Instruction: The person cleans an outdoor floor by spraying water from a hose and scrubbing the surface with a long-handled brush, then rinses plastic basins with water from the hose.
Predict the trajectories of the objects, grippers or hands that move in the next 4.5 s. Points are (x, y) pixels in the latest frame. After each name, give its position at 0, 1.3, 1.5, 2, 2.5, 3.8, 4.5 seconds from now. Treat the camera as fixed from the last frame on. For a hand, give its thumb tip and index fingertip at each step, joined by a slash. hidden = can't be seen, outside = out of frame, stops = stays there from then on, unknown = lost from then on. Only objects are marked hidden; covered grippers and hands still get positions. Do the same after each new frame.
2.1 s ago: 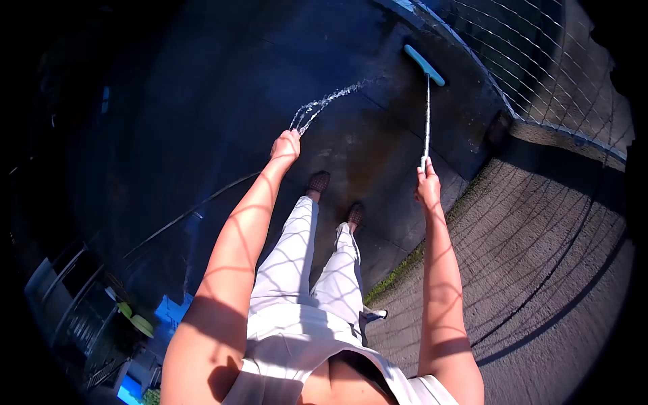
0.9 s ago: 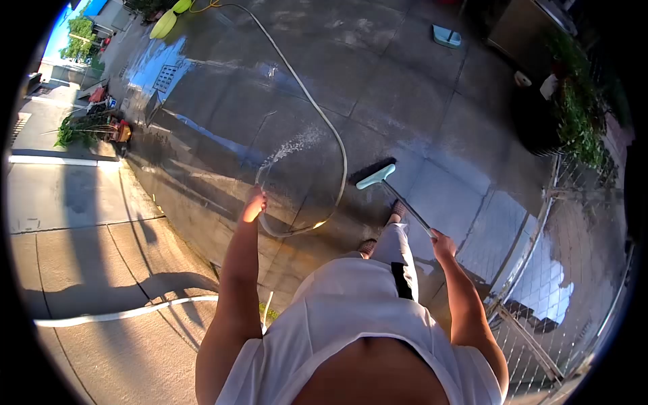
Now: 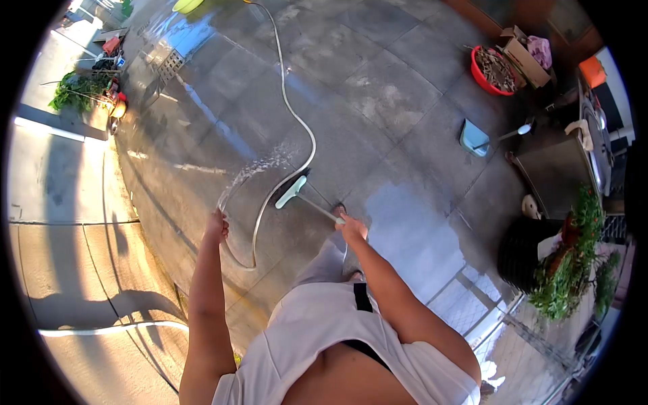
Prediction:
long-handled light blue scrub brush: (313, 205) (348, 50) (334, 44) (309, 5) outside outside outside
white and yellow garden hose: (301, 122) (279, 30) (274, 20) (264, 3) outside outside outside
left hand: (217, 206)/(225, 214) (254, 56)/(260, 63) (248, 49)/(254, 54) (238, 20)/(244, 25) (237, 7)/(241, 10) outside outside
right hand: (341, 224)/(342, 214) (379, 68)/(377, 62) (359, 59)/(358, 56) (333, 5)/(333, 6) outside outside outside

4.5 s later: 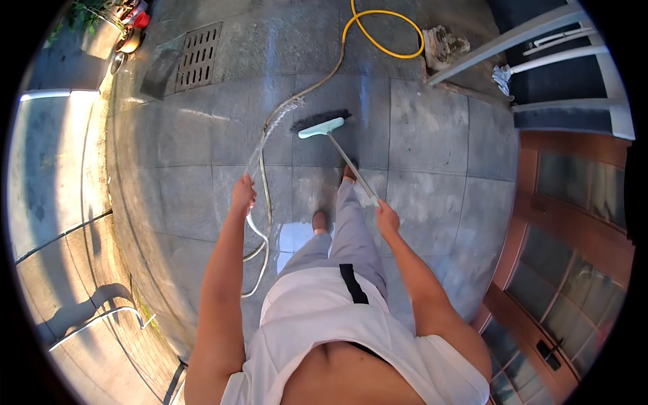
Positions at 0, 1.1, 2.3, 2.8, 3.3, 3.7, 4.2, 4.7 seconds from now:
long-handled light blue scrub brush: (347, 161) (293, 75) (232, 51) (312, 48) outside outside outside outside
white and yellow garden hose: (263, 140) (242, 58) (186, 53) (207, 30) (230, 4) (208, 18) (207, 12) (193, 31)
left hand: (246, 174)/(253, 184) (237, 115)/(244, 125) (203, 104)/(212, 113) (216, 73)/(223, 84) (218, 33)/(220, 42) (181, 44)/(183, 50) (152, 59)/(157, 65) (142, 73)/(147, 77)
right hand: (377, 209)/(380, 201) (327, 98)/(328, 94) (266, 57)/(265, 53) (354, 71)/(354, 64) (313, 7)/(312, 5) outside outside/(226, 0) (218, 1)/outside

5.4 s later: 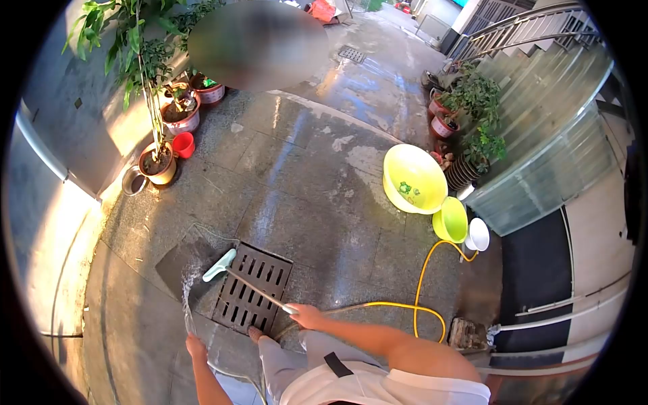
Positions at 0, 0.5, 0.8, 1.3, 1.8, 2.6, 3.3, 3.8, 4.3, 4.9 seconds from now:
long-handled light blue scrub brush: (252, 286) (219, 283) (190, 271) (214, 293) (219, 296) (226, 310) (236, 295) (207, 245) (175, 214) (184, 236)
white and yellow garden hose: (339, 310) (306, 305) (276, 303) (232, 319) (235, 320) (270, 306) (245, 316) (238, 313) (253, 294) (256, 270)
left hand: (188, 332)/(198, 339) (177, 325)/(185, 332) (173, 320)/(181, 327) (168, 324)/(176, 330) (172, 329)/(180, 335) (186, 327)/(194, 334) (190, 323)/(199, 331) (183, 311)/(191, 319) (178, 310)/(187, 317) (172, 286)/(181, 293)
right hand: (291, 316)/(287, 306) (260, 314)/(253, 302) (223, 295)/(219, 286) (262, 320)/(255, 309) (270, 322)/(262, 312) (277, 336)/(269, 326) (291, 315)/(285, 307) (229, 280)/(233, 271) (199, 235)/(194, 224) (225, 252)/(214, 241)

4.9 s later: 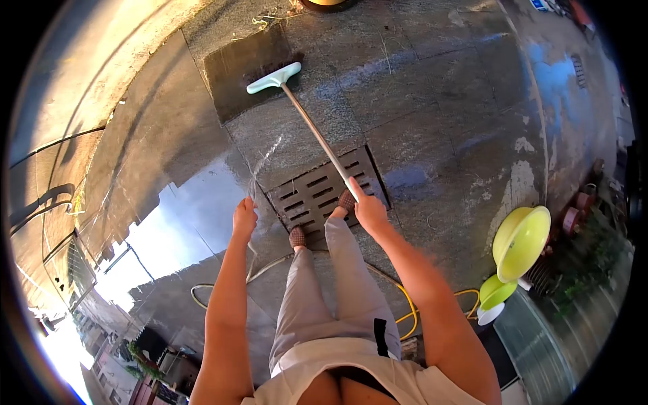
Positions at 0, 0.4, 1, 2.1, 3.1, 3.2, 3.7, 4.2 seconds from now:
long-handled light blue scrub brush: (313, 129) (402, 194) (380, 69) (263, 40) (414, 187) (409, 187) (453, 83) (443, 94)
white and yellow garden hose: (377, 269) (389, 267) (389, 266) (236, 248) (393, 256) (401, 253) (468, 271) (467, 260)
left hand: (249, 197)/(255, 208) (293, 163)/(293, 174) (284, 154)/(287, 167) (229, 133)/(235, 146) (278, 117)/(277, 129) (297, 107)/(294, 123) (364, 78)/(360, 92) (388, 99)/(386, 111)
right hand: (358, 205)/(355, 178) (423, 285)/(433, 268) (397, 144)/(401, 122) (310, 73)/(309, 61) (409, 283)/(421, 267) (406, 281)/(419, 267) (435, 134)/(443, 122) (432, 152)/(445, 136)

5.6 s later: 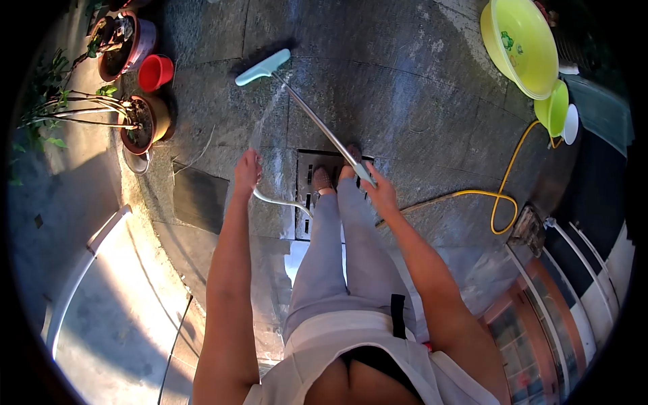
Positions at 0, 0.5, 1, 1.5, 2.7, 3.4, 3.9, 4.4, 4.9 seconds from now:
long-handled light blue scrub brush: (313, 116) (360, 179) (298, 150) (409, 206) (446, 199) (460, 131) outside (501, 104) (517, 54)
white and yellow garden hose: (425, 204) (411, 216) (424, 213) (435, 211) (480, 203) (505, 168) (536, 147) (536, 154) (551, 185)
left hand: (252, 150)/(259, 159) (245, 178)/(253, 191) (249, 178)/(254, 189) (317, 162)/(309, 168) (406, 123)/(393, 123) (381, 40)/(371, 52) (376, 5)/(366, 19) (439, 15)/(425, 23) (476, 48)/(455, 52)
right hand: (364, 181)/(369, 163) (414, 253)/(416, 236) (355, 203)/(350, 187) (436, 283)/(440, 271) (450, 276)/(455, 268) (484, 219)/(484, 207) (473, 32)/(474, 26) (529, 187)/(530, 176) (540, 113)/(537, 105)

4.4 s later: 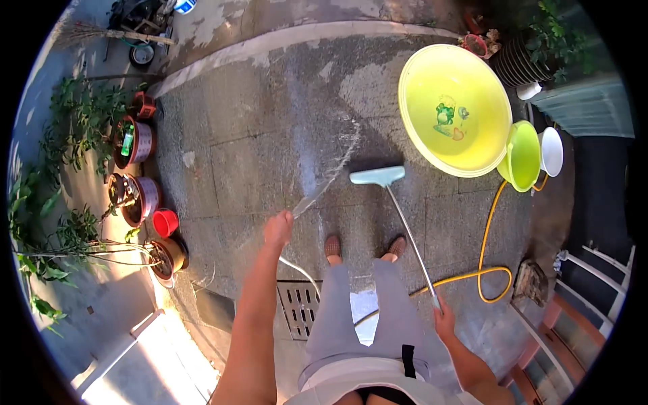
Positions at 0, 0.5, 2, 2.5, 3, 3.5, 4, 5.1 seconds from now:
long-handled light blue scrub brush: (408, 231) (409, 174) (428, 213) stops
white and yellow garden hose: (420, 292) (485, 287) (508, 265) (504, 237) (505, 233) (524, 221) (504, 224) (506, 231)
large yellow plastic basin with frog print: (455, 110) (455, 110) (455, 110) (453, 116) (448, 112) (443, 111) (420, 103) (420, 101)
left hand: (288, 213)/(287, 217) (312, 240)/(304, 244) (371, 185)/(373, 197) (373, 178)/(374, 189) (381, 167)/(383, 177) (427, 161)/(427, 176) (430, 144)/(427, 156) (428, 133)/(430, 145)
right hand: (435, 310)/(441, 297) (440, 237)/(441, 225) (454, 257)/(450, 259) (478, 166)/(483, 179) (470, 149)/(465, 151) (470, 153)/(472, 157) (455, 144)/(463, 140) (451, 143)/(463, 135)

